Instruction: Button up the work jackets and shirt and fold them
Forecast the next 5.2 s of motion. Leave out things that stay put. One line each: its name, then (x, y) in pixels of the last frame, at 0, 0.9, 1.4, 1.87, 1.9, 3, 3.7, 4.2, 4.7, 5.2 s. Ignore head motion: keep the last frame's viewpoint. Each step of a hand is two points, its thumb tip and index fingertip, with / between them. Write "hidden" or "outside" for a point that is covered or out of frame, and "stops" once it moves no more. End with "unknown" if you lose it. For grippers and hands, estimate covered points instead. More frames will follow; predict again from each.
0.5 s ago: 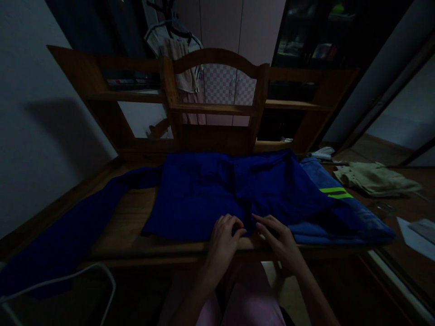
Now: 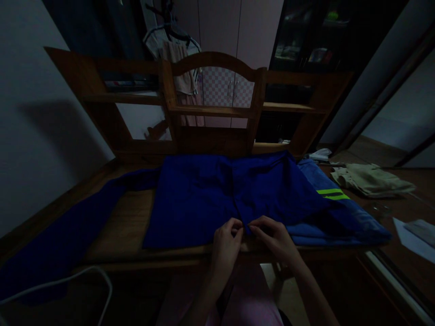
left hand: (242, 229)/(245, 228) (246, 225)/(244, 228) (240, 227)/(240, 222) (244, 228)/(240, 221) (244, 228)/(240, 221) (244, 228)/(242, 222) (238, 226)/(241, 220) (240, 226)/(243, 225) (240, 224)/(242, 222) (238, 223)/(240, 221)
right hand: (253, 228)/(250, 229) (248, 230)/(249, 230) (246, 232)/(242, 232) (249, 232)/(244, 228) (249, 232)/(244, 229) (249, 231)/(244, 229) (249, 228)/(246, 224) (248, 229)/(243, 218) (244, 227)/(240, 217) (241, 223)/(241, 205)

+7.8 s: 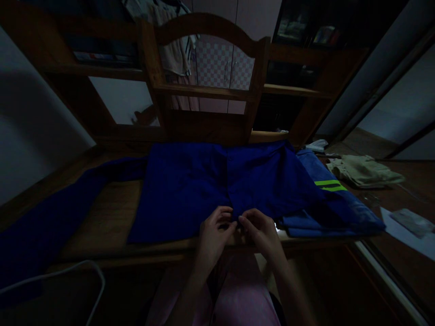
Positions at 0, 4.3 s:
dark blue work jacket: (221, 185) (228, 208)
left hand: (236, 223)/(234, 213) (251, 171)/(253, 164)

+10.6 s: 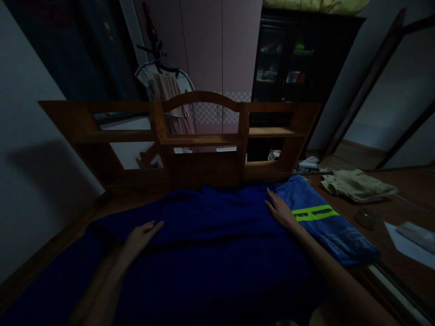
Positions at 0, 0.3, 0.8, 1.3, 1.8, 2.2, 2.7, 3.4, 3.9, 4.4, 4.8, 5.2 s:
dark blue work jacket: (214, 252) (214, 252) (216, 248) (220, 243) (215, 246) (215, 249) (218, 251) (217, 254) (218, 255) (216, 257) (216, 260) (215, 262)
left hand: (162, 222)/(161, 224) (167, 207)/(161, 204) (213, 186)/(204, 190) (202, 210)/(201, 209) (196, 215)/(201, 207) (191, 209)/(188, 206) (186, 218)/(198, 202) (192, 200)/(193, 199) (188, 209)/(191, 201) (192, 210)/(195, 201) (194, 214)/(195, 203) (189, 214)/(192, 204)
right hand: (267, 202)/(269, 189) (255, 211)/(253, 196) (255, 212)/(254, 196) (268, 199)/(268, 186) (238, 197)/(233, 196) (239, 204)/(235, 198) (242, 203)/(238, 201) (244, 198)/(242, 195) (257, 193)/(255, 186) (250, 212)/(240, 208) (242, 211)/(240, 210) (249, 197)/(246, 197)

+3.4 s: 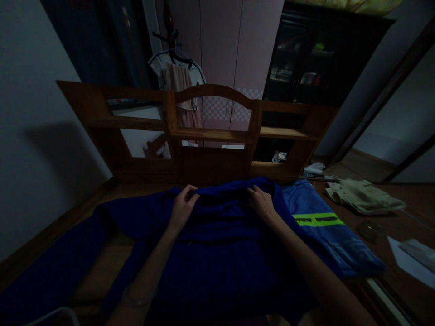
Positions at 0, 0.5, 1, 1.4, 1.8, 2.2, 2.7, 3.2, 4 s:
dark blue work jacket: (219, 249) (221, 250) (219, 252) (218, 255) (217, 257) (218, 260) (221, 262) (221, 252) (222, 244)
left hand: (199, 193)/(200, 193) (194, 202)/(197, 195) (199, 203)/(202, 194) (201, 208)/(202, 197) (196, 207)/(199, 198) (197, 204)/(198, 202) (199, 203)/(199, 200) (198, 193)/(196, 186) (201, 164)/(205, 161)
right hand: (249, 197)/(247, 194) (265, 194)/(263, 187) (255, 212)/(245, 207) (247, 210)/(245, 209) (255, 197)/(253, 196) (252, 213)/(252, 208) (260, 203)/(263, 197) (268, 197)/(266, 198) (252, 171)/(249, 173)

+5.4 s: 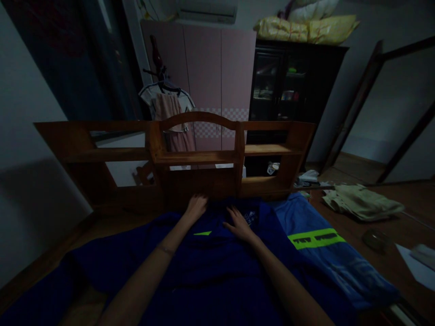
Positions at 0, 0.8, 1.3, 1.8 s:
left hand: (209, 204)/(211, 201) (223, 204)/(226, 203) (220, 199)/(224, 197) (200, 214)/(205, 213)
right hand: (225, 224)/(226, 207) (227, 220)/(230, 204) (234, 213)/(233, 215) (234, 216)/(233, 218)

